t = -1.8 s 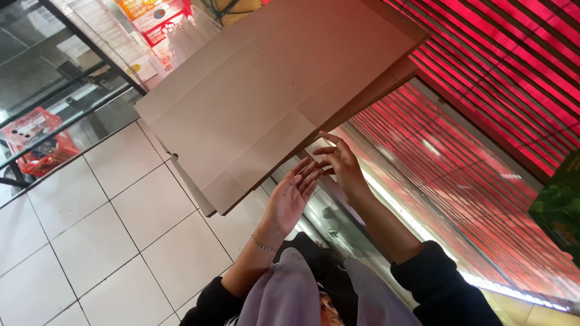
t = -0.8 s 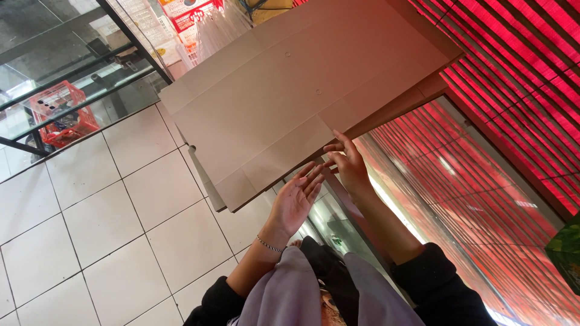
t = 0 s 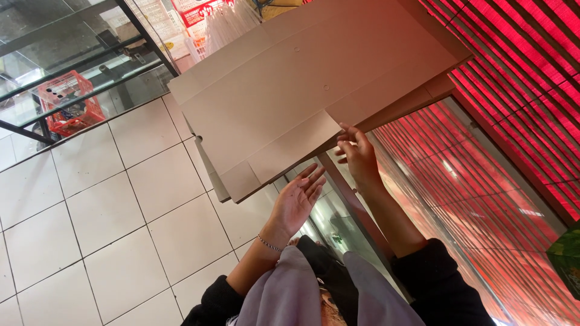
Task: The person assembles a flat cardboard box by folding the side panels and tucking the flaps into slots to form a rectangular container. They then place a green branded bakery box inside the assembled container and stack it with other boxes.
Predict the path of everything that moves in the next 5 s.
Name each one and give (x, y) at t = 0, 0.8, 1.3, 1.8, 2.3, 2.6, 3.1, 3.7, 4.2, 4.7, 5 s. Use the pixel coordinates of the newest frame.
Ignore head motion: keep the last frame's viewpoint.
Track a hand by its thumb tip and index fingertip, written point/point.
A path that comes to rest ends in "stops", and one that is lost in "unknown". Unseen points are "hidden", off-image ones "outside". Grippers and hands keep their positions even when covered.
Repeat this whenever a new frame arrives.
cardboard box blank with green print: (311, 91) (315, 97) (380, 128) (436, 177) (441, 177) (436, 175) (441, 172) (452, 180) (445, 179) (449, 177) (459, 179)
left hand: (306, 178)/(316, 165) (309, 187)/(307, 164) (281, 174)/(300, 174) (340, 191)/(342, 174) (344, 184)/(350, 162) (344, 182)/(354, 156) (382, 204)/(386, 165) (396, 206)/(394, 177) (395, 206)/(395, 176) (394, 200)/(397, 172) (374, 190)/(380, 170)
right hand: (342, 142)/(341, 126) (356, 129)/(364, 119) (466, 157)/(469, 153) (504, 211)/(508, 208) (478, 238)/(505, 234) (457, 237)/(492, 235) (454, 230)/(480, 221) (423, 216)/(457, 204) (417, 206)/(441, 198) (424, 208)/(452, 193) (478, 228)/(480, 208)

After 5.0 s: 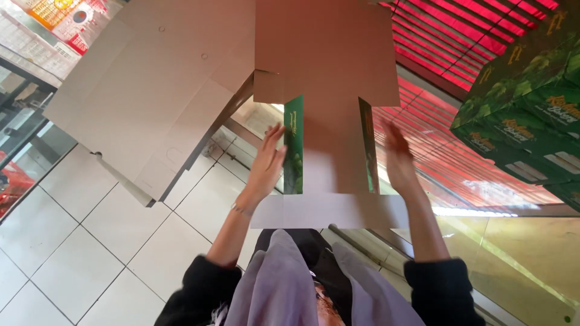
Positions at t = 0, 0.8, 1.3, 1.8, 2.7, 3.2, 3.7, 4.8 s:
cardboard box blank with green print: (327, 104) (324, 114) (324, 114) (324, 116) (323, 115) (320, 106) (320, 99) (321, 99)
left hand: (284, 147)/(284, 128) (295, 236)/(290, 220) (292, 219)/(275, 204) (295, 221)/(300, 215) (306, 234)/(291, 197) (299, 188)/(295, 185) (298, 178)/(297, 158) (334, 203)/(332, 171)
right hand: (388, 141)/(385, 123) (377, 220)/(418, 203) (386, 220)/(398, 218) (340, 239)/(365, 211) (356, 228)/(338, 193) (356, 198)/(354, 189) (351, 172)/(361, 157) (332, 185)/(329, 157)

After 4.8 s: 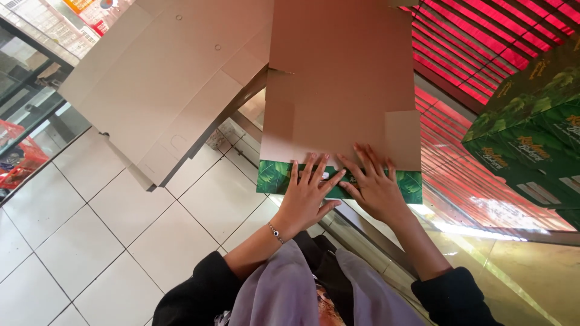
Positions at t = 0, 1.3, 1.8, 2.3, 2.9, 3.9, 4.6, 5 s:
cardboard box blank with green print: (342, 95) (349, 134) (348, 141) (346, 139) (351, 166) (349, 162) (343, 160) (344, 161)
left hand: (342, 203)/(344, 170) (287, 133)/(287, 114) (309, 154)/(320, 132) (316, 157)/(321, 130) (294, 113)/(291, 106) (327, 98)/(332, 64) (336, 96)/(335, 71) (337, 94)/(335, 70)
right hand: (342, 184)/(343, 156) (408, 135)/(410, 128) (363, 150)/(391, 121) (348, 161)/(378, 128) (416, 154)/(423, 134) (380, 102)/(407, 78) (369, 100)/(388, 82) (360, 104)/(384, 83)

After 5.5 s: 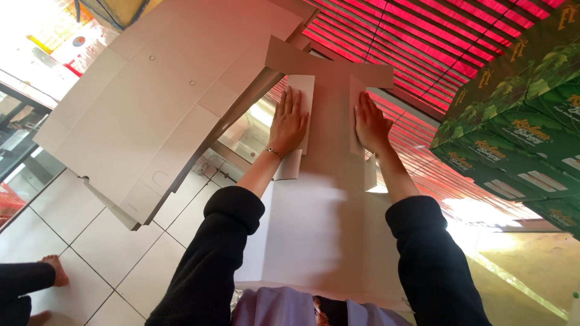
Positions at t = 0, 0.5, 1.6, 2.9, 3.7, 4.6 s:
cardboard box blank with green print: (328, 177) (324, 174) (268, 108) (344, 142) (343, 154) (339, 135)
left hand: (306, 113)/(298, 91) (314, 113)/(298, 87) (165, 45)/outside (251, 238)/(254, 224) (254, 209)/(253, 194) (245, 221)/(243, 198)
right hand: (357, 107)/(364, 93) (332, 117)/(360, 91) (310, 18)/outside (279, 144)/(275, 148) (358, 262)/(368, 267) (330, 267)/(338, 244)

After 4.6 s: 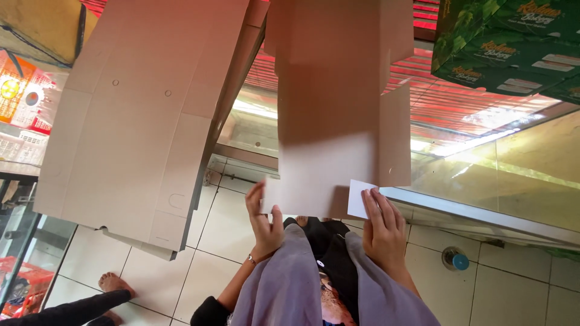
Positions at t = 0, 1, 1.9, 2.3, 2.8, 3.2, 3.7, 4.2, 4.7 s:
cardboard box blank with green print: (333, 91) (330, 98) (333, 91) (338, 86) (333, 84) (328, 88) (334, 134) (336, 144) (334, 145)
left hand: (274, 205)/(264, 184) (294, 217)/(307, 192) (297, 200)/(296, 177) (298, 159)/(288, 147) (333, 180)/(330, 150) (333, 187)/(326, 150) (302, 144)/(309, 133) (289, 149)/(303, 145) (268, 185)/(285, 173)
right hand: (369, 217)/(368, 193) (369, 218)/(356, 199) (356, 194)/(341, 180) (385, 172)/(396, 165) (346, 185)/(337, 148) (328, 190)/(331, 144) (341, 236)/(328, 196) (347, 257)/(334, 207) (364, 253)/(364, 194)

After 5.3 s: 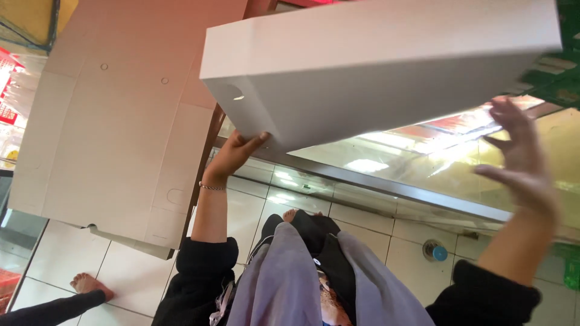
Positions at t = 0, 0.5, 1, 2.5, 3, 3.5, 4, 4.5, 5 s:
cardboard box blank with green print: (362, 81) (348, 81) (346, 92) (339, 95) (338, 94) (339, 94) (343, 92) (333, 118) (332, 123)
left hand: (266, 135)/(270, 132) (245, 120)/(252, 122) (256, 137)/(252, 147) (327, 169)/(334, 140) (325, 170)/(331, 138) (300, 155)/(304, 123) (255, 125)/(250, 106) (245, 125)/(249, 125) (250, 142)/(247, 127)
right hand: (472, 167)/(507, 105) (404, 162)/(401, 123) (394, 158)/(398, 145) (411, 104)/(407, 105) (335, 137)/(345, 109) (382, 137)/(404, 121) (402, 140)/(422, 122) (399, 160)/(407, 161) (408, 147)/(397, 137)

